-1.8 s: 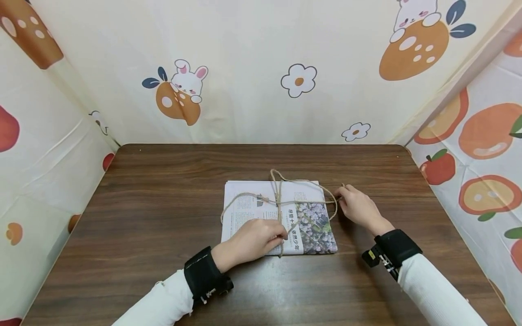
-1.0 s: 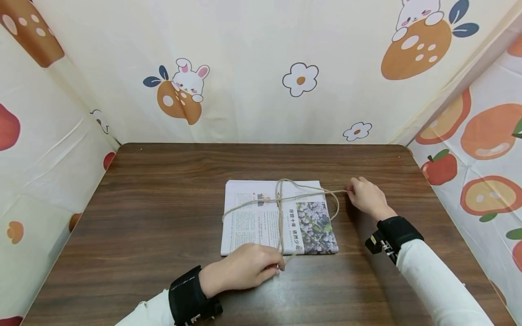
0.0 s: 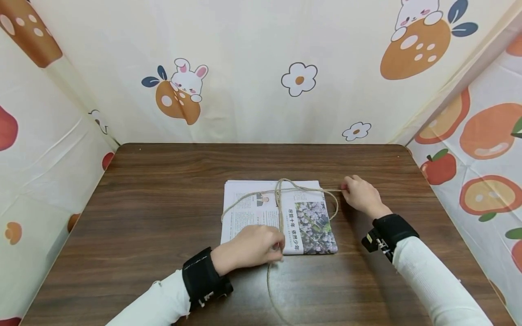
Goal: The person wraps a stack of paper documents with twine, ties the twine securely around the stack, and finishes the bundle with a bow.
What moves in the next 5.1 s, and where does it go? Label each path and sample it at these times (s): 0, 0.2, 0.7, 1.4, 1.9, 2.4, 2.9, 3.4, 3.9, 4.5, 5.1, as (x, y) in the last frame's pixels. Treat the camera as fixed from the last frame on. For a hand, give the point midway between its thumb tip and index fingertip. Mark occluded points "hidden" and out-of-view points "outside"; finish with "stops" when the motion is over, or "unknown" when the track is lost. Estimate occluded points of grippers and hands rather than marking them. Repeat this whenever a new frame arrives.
jute twine: (279, 192) (279, 192) (279, 192) (279, 198) (278, 200) (278, 201) (279, 201) (279, 201) (280, 205) stops
left hand: (282, 257) (283, 240) (279, 232) (261, 244) (238, 253) (245, 250) (277, 236) (279, 229) (274, 231) (256, 244) (251, 252)
right hand: (347, 191) (341, 192) (333, 194) (345, 185) (346, 184) (344, 186) (334, 191) (321, 196) (320, 193) (320, 187) (321, 185)

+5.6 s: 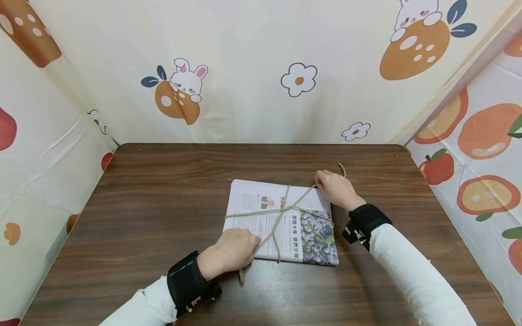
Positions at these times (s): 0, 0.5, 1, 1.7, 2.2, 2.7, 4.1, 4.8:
left hand: (251, 254) (249, 232) (256, 227) (267, 237) (274, 233) (276, 242) (262, 231) (254, 223)
right hand: (321, 184) (320, 185) (311, 200) (301, 206) (300, 204) (297, 200) (307, 200) (318, 202)

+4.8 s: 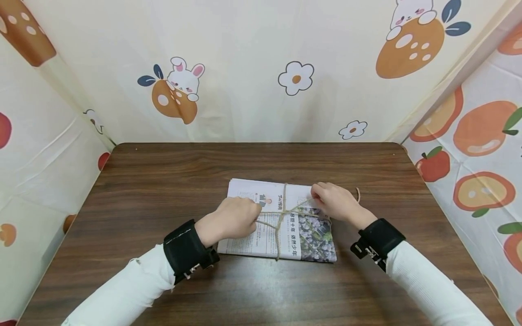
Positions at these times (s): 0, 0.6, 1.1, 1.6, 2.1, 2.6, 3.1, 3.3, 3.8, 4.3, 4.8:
left hand: (252, 222) (271, 204) (278, 193) (283, 183) (280, 185) (282, 191) (283, 194) (284, 194) (285, 196) (284, 198) (280, 200)
right hand: (316, 200) (319, 199) (323, 198) (326, 198) (328, 193) (323, 181) (316, 167) (312, 163) (304, 169) (291, 192) (285, 209)

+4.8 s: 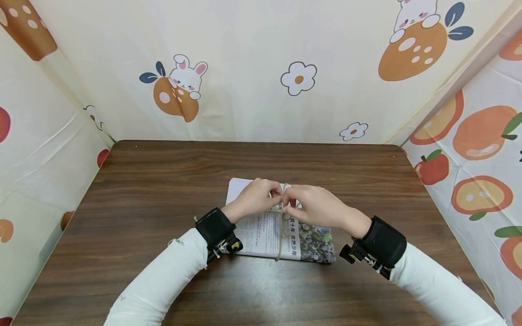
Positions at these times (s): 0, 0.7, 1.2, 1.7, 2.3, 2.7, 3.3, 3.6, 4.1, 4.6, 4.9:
right hand: (286, 209) (308, 203) (305, 212) (299, 207) (299, 206) (296, 208) (291, 218) (285, 232) (276, 234) (276, 225) (289, 209)

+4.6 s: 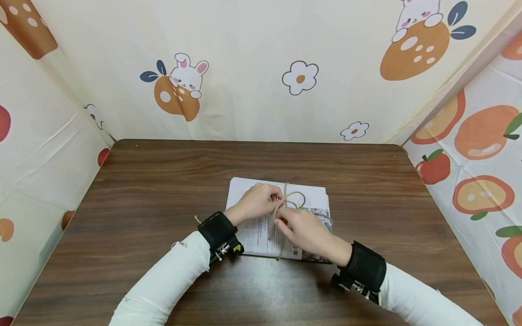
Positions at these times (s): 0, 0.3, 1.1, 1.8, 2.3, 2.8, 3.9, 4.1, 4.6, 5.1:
left hand: (283, 203) (282, 204) (280, 204) (274, 203) (281, 206) (279, 206) (272, 206) (274, 208) (275, 209) (262, 203)
right hand: (277, 224) (291, 208) (293, 207) (298, 206) (299, 207) (299, 206) (302, 202) stops

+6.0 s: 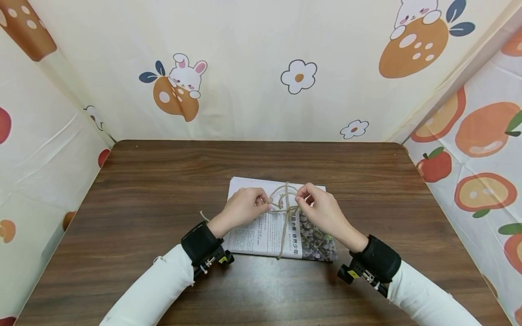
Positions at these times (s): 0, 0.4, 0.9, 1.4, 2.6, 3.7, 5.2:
left hand: (269, 207) (267, 210) (270, 223) (280, 225) (286, 213) (288, 208) (275, 206)
right hand: (299, 199) (300, 199) (299, 199) (297, 201) (295, 204) (293, 210) (299, 205)

